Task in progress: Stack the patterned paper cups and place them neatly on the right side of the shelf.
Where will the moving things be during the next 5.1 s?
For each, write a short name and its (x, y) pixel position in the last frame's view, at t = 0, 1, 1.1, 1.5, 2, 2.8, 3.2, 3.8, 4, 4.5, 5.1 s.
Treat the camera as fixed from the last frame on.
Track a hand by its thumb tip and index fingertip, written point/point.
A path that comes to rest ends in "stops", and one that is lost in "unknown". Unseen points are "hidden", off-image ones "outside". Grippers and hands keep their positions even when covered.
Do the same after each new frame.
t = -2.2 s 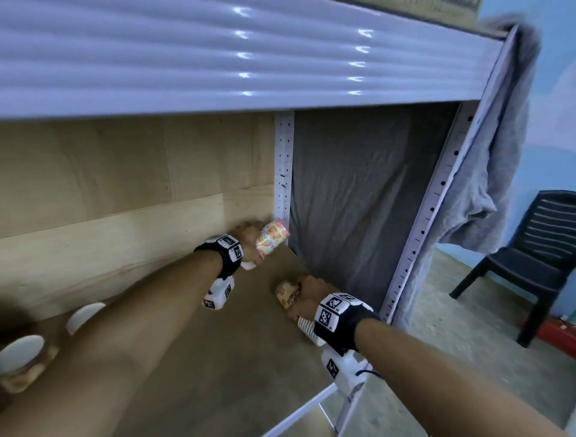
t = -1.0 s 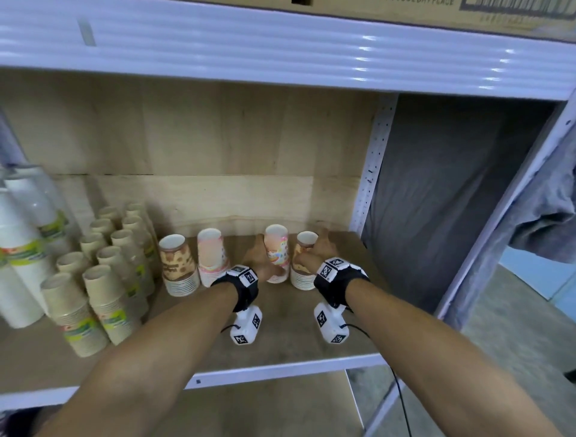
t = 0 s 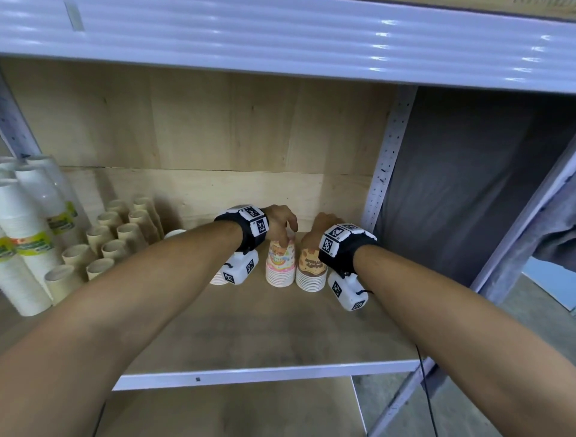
pink patterned paper cup stack: (281, 263) (286, 221) (286, 222) (285, 223) (286, 206) stops
brown patterned paper cup stack: (311, 268) (310, 214) (310, 214) (309, 210) (306, 206) stops
brown patterned paper cup stack: (175, 234) (175, 234) (175, 234) (175, 234) (175, 234) (179, 264) (178, 263) (208, 241) (235, 235) (267, 246) (273, 233)
pink patterned paper cup stack: (219, 277) (219, 277) (219, 277) (219, 277) (219, 277) (216, 257) (216, 257) (249, 253) (264, 260) (274, 275) (274, 273)
left hand: (285, 243)/(294, 228) (293, 206)/(289, 202) (293, 205)/(287, 203) (294, 207)/(288, 193) (265, 188)/(263, 170) (188, 237)/(191, 218) (185, 242)/(189, 227) (217, 220)/(215, 203) (245, 218)/(242, 200) (276, 227)/(284, 216) (264, 230)/(266, 213)
right hand: (304, 240)/(315, 232) (307, 207)/(315, 201) (306, 206)/(314, 202) (304, 204)/(318, 197) (282, 200)/(296, 185) (208, 241)/(211, 216) (212, 242)/(210, 225) (242, 237)/(245, 217) (258, 242)/(262, 226) (270, 260)/(275, 242) (294, 232)/(290, 222)

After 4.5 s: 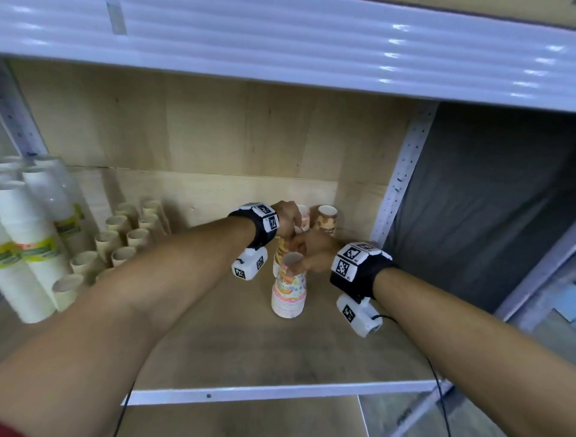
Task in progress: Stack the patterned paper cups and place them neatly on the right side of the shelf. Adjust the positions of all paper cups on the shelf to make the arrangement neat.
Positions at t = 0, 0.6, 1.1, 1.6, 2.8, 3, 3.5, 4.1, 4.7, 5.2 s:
brown patterned paper cup stack: (281, 255) (290, 243) (295, 236) (296, 235) (336, 248) (334, 248) (337, 246) (338, 245) (321, 257) (321, 257)
pink patterned paper cup stack: (289, 287) (289, 286) (290, 286) (289, 286) (302, 246) (303, 247) (303, 249) (304, 248) (283, 248) (283, 248)
left hand: (290, 236)/(298, 224) (281, 241)/(282, 222) (298, 274)/(299, 260) (294, 271)/(298, 260) (310, 234)/(301, 220) (313, 235)/(301, 222) (313, 235)/(301, 222) (315, 234)/(299, 215) (260, 210)/(241, 200) (134, 222)/(121, 214)
right hand: (286, 272)/(290, 252) (310, 243)/(305, 231) (293, 245)/(297, 236) (296, 241)/(296, 238) (335, 243)/(327, 228) (333, 242)/(326, 229) (326, 237)/(327, 228) (326, 236)/(327, 230) (269, 203)/(275, 193) (151, 231)/(151, 220)

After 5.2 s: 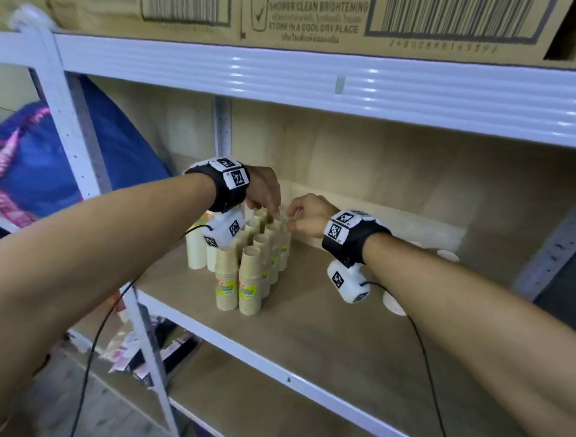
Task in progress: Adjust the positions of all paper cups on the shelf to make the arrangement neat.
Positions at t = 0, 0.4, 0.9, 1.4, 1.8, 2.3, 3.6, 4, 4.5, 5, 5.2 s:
tan paper cup stack with label: (227, 279) (227, 279) (219, 282) (223, 287) (250, 281) (288, 249) (323, 226) (323, 225) (320, 218) stops
tan paper cup stack with label: (250, 281) (250, 281) (245, 286) (249, 291) (277, 289) (318, 262) (339, 230) (338, 228) (335, 224) stops
left hand: (278, 216)/(270, 208) (228, 242)/(229, 234) (232, 259)/(241, 246) (236, 258)/(244, 250) (265, 249)/(273, 242) (300, 229)/(309, 224) (335, 216)/(337, 214) (336, 216)/(337, 213) (316, 199)/(319, 184) (257, 211)/(255, 209) (250, 223)/(247, 221)
right hand: (286, 226)/(287, 218) (243, 249)/(244, 240) (242, 265)/(248, 250) (251, 266)/(254, 256) (282, 260)/(283, 250) (328, 246)/(330, 234) (352, 223)/(351, 219) (356, 225)/(354, 211) (331, 208)/(331, 196) (266, 221)/(266, 220) (256, 238)/(259, 233)

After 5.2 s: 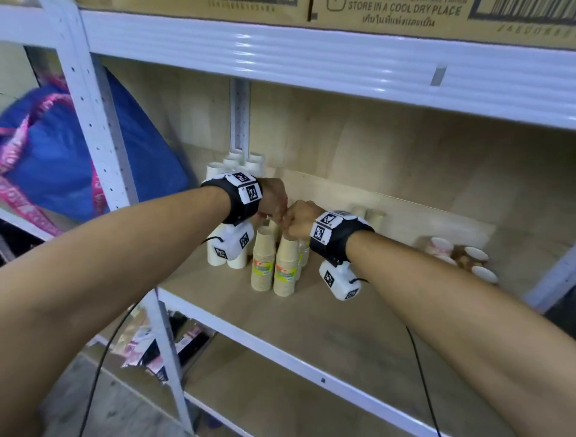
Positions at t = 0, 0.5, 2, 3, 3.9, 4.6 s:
tan paper cup stack with label: (263, 259) (261, 263) (334, 246) (348, 246) (349, 243) (344, 255)
tan paper cup stack with label: (286, 266) (284, 269) (367, 257) hidden hidden hidden
left hand: (280, 220)/(276, 217) (268, 238)/(271, 228) (343, 224)/(348, 217) (360, 223)/(363, 215) (362, 214)/(363, 201) (302, 202)/(297, 196)
right hand: (286, 236)/(288, 230) (283, 245)/(285, 239) (373, 238)/(377, 231) (397, 227)/(396, 221) (397, 210)/(400, 203) (315, 208)/(315, 204)

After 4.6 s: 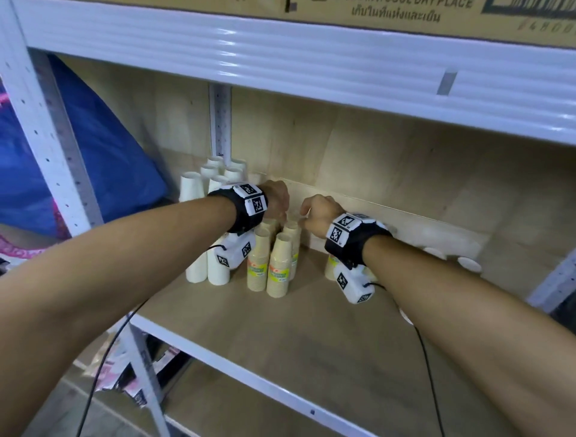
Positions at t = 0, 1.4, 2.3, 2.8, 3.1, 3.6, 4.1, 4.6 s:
tan paper cup stack with label: (258, 261) (263, 263) (353, 263) (371, 257) (372, 256) (370, 258) (366, 239) (366, 239)
tan paper cup stack with label: (279, 266) (286, 270) (376, 277) (392, 269) (392, 264) (392, 263) (386, 246) (386, 246)
left hand: (287, 214)/(282, 207) (271, 237)/(275, 230) (356, 234)/(361, 226) (372, 235)/(378, 232) (374, 238)/(376, 234) (374, 237)/(376, 232) (350, 206)/(353, 193) (291, 206)/(291, 195)
right hand: (302, 220)/(301, 215) (289, 243)/(293, 231) (376, 245)/(379, 236) (390, 245)/(390, 240) (390, 243)/(390, 240) (388, 245)/(388, 242) (373, 220)/(377, 210) (311, 217)/(311, 208)

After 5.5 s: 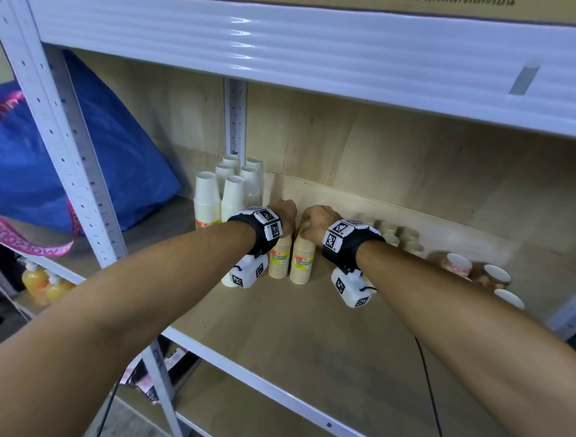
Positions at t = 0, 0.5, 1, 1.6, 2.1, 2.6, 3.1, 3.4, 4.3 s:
tan paper cup stack with label: (280, 257) (280, 256) (310, 265) (354, 281) (362, 277) (365, 276) (351, 271) stops
tan paper cup stack with label: (302, 259) (302, 259) (333, 273) (375, 287) (380, 284) (381, 283) (371, 287) stops
tan paper cup stack with label: (287, 218) (287, 218) (287, 218) (287, 218) (287, 218) (287, 218) (287, 218) (287, 218) (284, 246)
tan paper cup stack with label: (325, 222) (325, 222) (325, 222) (325, 222) (325, 222) (325, 222) (325, 222) (325, 222) (303, 238)
left hand: (286, 222)/(287, 217) (286, 225)/(288, 220) (319, 228)/(323, 219) (361, 243)/(365, 239) (366, 248)/(371, 244) (371, 247)/(372, 240) (334, 213)/(335, 199) (301, 209)/(308, 195) (294, 215)/(294, 209)
right hand: (305, 231)/(306, 229) (306, 236)/(305, 229) (338, 243)/(341, 233) (380, 253)/(382, 242) (384, 254)/(383, 247) (375, 250)/(384, 252) (347, 213)/(360, 217) (326, 213)/(336, 211) (301, 224)/(303, 218)

